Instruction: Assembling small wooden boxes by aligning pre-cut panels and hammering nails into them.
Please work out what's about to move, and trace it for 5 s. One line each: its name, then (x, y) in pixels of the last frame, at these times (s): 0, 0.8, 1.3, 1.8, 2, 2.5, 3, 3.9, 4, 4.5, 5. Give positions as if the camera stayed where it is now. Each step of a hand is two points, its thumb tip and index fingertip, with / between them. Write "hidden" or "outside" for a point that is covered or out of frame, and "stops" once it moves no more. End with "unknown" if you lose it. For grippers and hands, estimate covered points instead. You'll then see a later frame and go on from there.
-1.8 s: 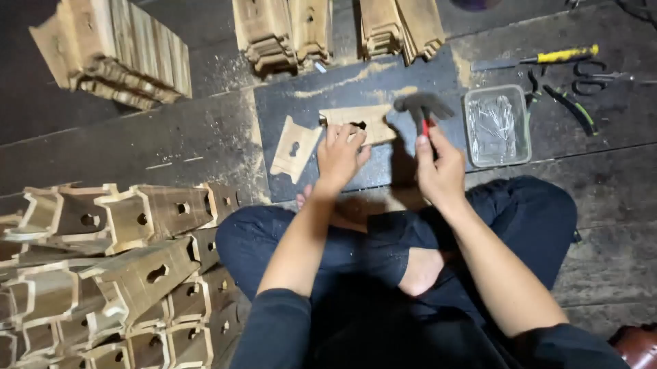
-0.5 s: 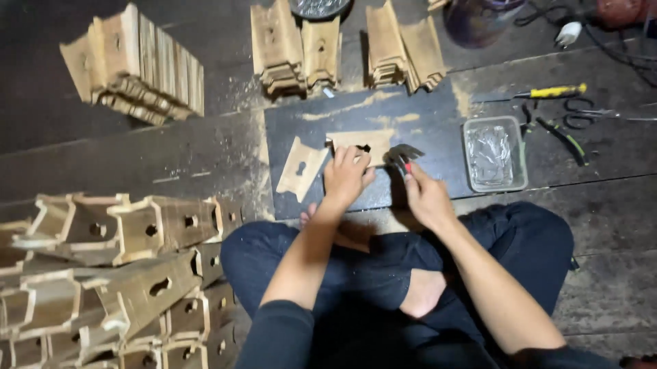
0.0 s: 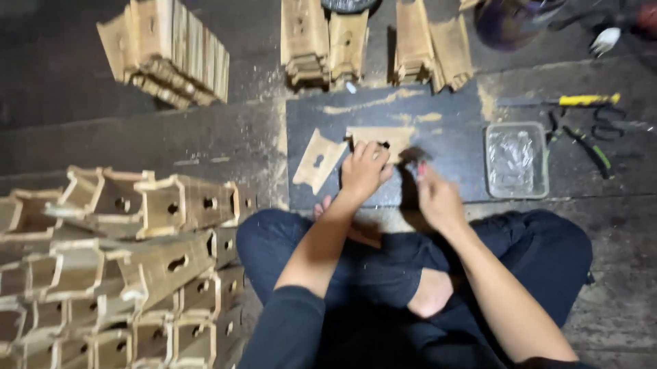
claw hammer with red handle: (421, 168) (431, 215) (437, 217) (437, 217) (437, 217) (437, 217) (437, 217) (437, 212) (444, 195) (416, 170) (444, 170)
partly assembled wooden box: (381, 144) (387, 144) (400, 145) stops
left hand: (392, 167)/(384, 161) (369, 171)/(362, 164) (380, 172)/(374, 165) (381, 173)/(375, 167) (383, 173)/(376, 167) stops
right hand: (420, 175)/(419, 166) (431, 225)/(443, 219) (510, 171)/(518, 169) (506, 178)/(507, 169) (506, 172)/(508, 165) (438, 146)/(435, 145) (402, 159)/(402, 162) (445, 227)/(453, 216) (446, 206)/(450, 194) (424, 186)/(420, 173) (446, 187)/(446, 174)

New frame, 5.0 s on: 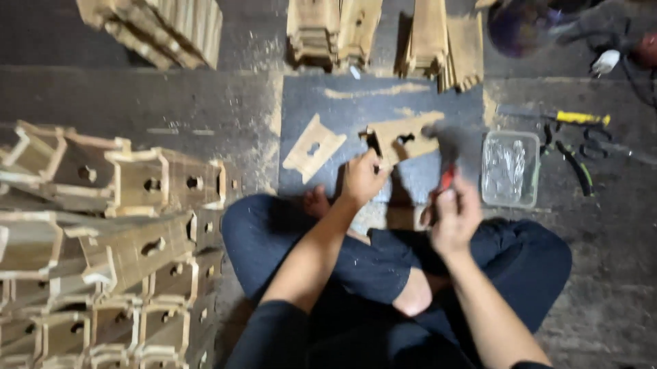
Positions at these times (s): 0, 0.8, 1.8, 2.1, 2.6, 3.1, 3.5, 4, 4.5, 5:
claw hammer with red handle: (448, 172) (437, 173) (441, 169) (431, 171) (436, 184) (412, 217) stops
left hand: (385, 169)/(376, 164) (384, 168)/(376, 165) (383, 169)/(377, 165) (384, 168)/(376, 163) (383, 166)/(376, 163) (387, 168)/(371, 134) (389, 164)/(382, 135) (391, 167)/(386, 137) stops
right hand: (448, 191)/(449, 177) (439, 194)/(443, 178) (443, 188)/(447, 172) (434, 190)/(435, 175) (441, 205)/(441, 190) (429, 212)/(433, 209) (499, 180)/(503, 178) (462, 153)/(458, 146) (421, 153)/(408, 152) (417, 154)/(414, 147)

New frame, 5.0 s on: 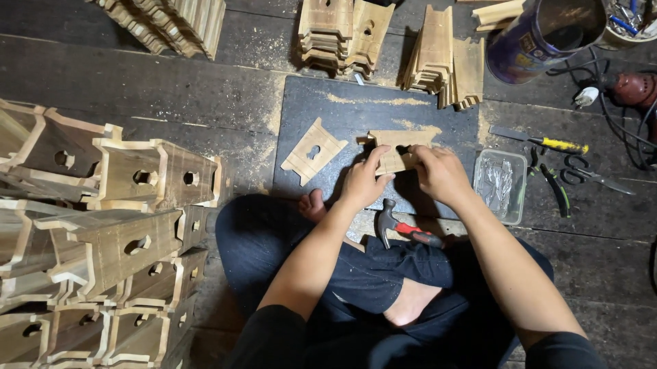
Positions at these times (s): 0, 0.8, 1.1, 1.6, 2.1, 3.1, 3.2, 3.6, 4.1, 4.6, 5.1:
claw hammer with red handle: (404, 229) (404, 229) (404, 229) (404, 229) (397, 227) (439, 170) (456, 172) (420, 179) (433, 182) (435, 183) (440, 190)
left hand: (392, 178)/(389, 148) (390, 177)/(388, 148) (390, 179)/(388, 148) (392, 177)/(388, 148) (398, 176)/(402, 143) (402, 172)/(405, 142) (400, 171)/(404, 142) (400, 172)/(404, 141) stops
right hand: (416, 166)/(414, 159) (418, 169)/(417, 156) (419, 169)/(418, 159) (413, 167)/(404, 160) (416, 243)/(414, 227) (442, 186)/(447, 171) (459, 191)/(470, 176) (426, 196)/(431, 175) (433, 196)/(439, 181) (434, 197)/(442, 184) (447, 207)/(454, 187)

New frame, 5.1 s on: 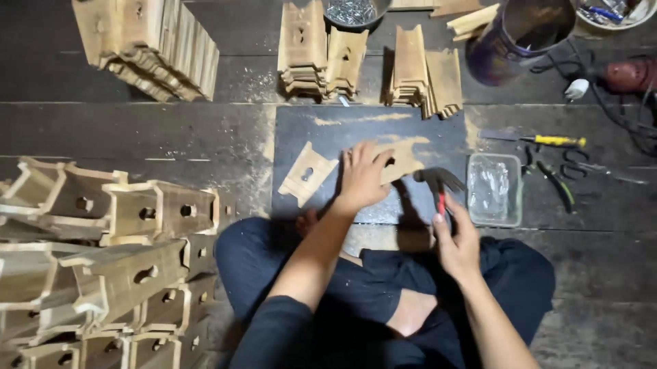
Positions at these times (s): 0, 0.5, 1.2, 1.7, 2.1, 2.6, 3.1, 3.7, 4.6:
claw hammer with red handle: (440, 199) (421, 237) stops
partly assembled wooden box: (389, 160) (394, 162) (390, 170) (400, 179) (399, 169) (407, 176) (402, 177) stops
wooden panel with keyhole cutout: (308, 173) (308, 173) (318, 169) (379, 149) (397, 151) (405, 168) (400, 170) stops
left hand: (389, 188)/(392, 151) (377, 168)/(370, 148) (323, 175)/(306, 147) (371, 157)/(364, 146) (387, 167)/(373, 154) (393, 198)/(409, 179) (398, 194)/(402, 184) (402, 198)/(401, 189) (404, 198)/(400, 190)
right hand: (439, 216)/(445, 196) (426, 242)/(433, 201) (394, 199)/(396, 185) (384, 208)/(423, 151) (394, 184)/(419, 143) (456, 175)/(473, 144) (478, 209)/(478, 193) (443, 187)/(442, 181) (428, 192)/(424, 188)

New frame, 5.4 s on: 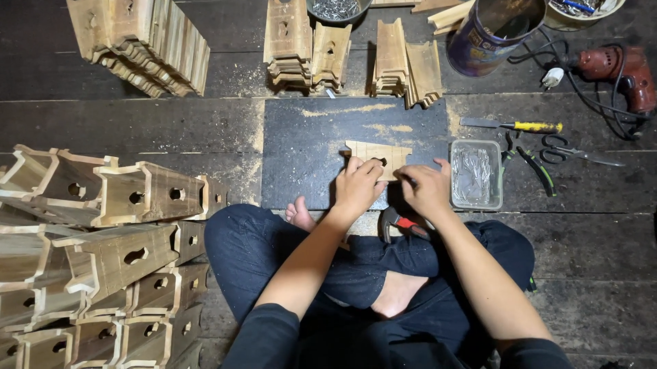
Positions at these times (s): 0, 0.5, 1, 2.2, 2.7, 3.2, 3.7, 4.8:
claw hammer with red handle: (403, 222) (403, 222) (403, 222) (420, 212) (426, 188) (432, 186) (447, 186) (420, 188)
right hand: (403, 180)/(398, 173) (403, 184)/(401, 161) (411, 179)/(409, 173) (429, 223)/(428, 222) (431, 203)/(427, 187) (438, 201)/(437, 185) (448, 201)/(447, 192) (425, 201)/(420, 194)

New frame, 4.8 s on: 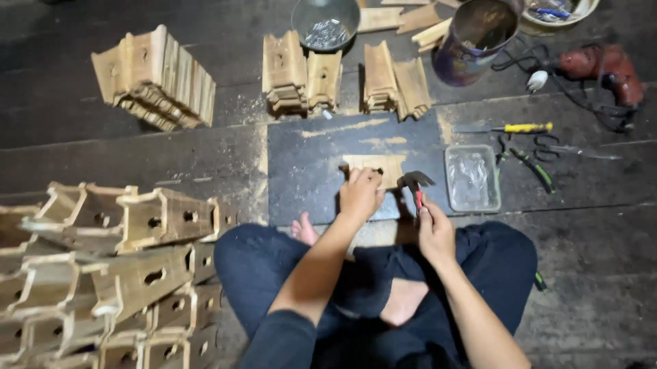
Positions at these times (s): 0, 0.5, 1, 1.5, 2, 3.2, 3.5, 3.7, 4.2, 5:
claw hammer with red handle: (419, 196) (435, 194) (428, 191) (417, 198) (410, 215) stops
partly assembled wooden box: (375, 173) (376, 173) (374, 173) (375, 171) (348, 170) (377, 177) (378, 175) (377, 176) (373, 173) (378, 176)
wooden panel with keyhole cutout: (375, 170) (376, 171) (374, 171) (375, 169) (348, 166) (377, 172) (378, 170) (376, 172) (373, 168) (377, 172)
left hand: (382, 193)/(379, 185) (383, 194)/(379, 185) (382, 194)/(378, 186) (382, 192)/(379, 183) (377, 180)/(334, 154) (379, 192)/(348, 159) (381, 191)/(362, 161) (375, 199)/(352, 164) (366, 181)/(326, 155) (376, 195)/(359, 167)
right hand: (424, 207)/(419, 201) (439, 205)/(432, 198) (434, 203)/(431, 189) (423, 211)/(419, 199) (418, 233)/(412, 220) (472, 180)/(472, 174) (478, 178)/(475, 170) (479, 181)/(475, 171) (419, 169)/(417, 166) (419, 180)/(414, 173)

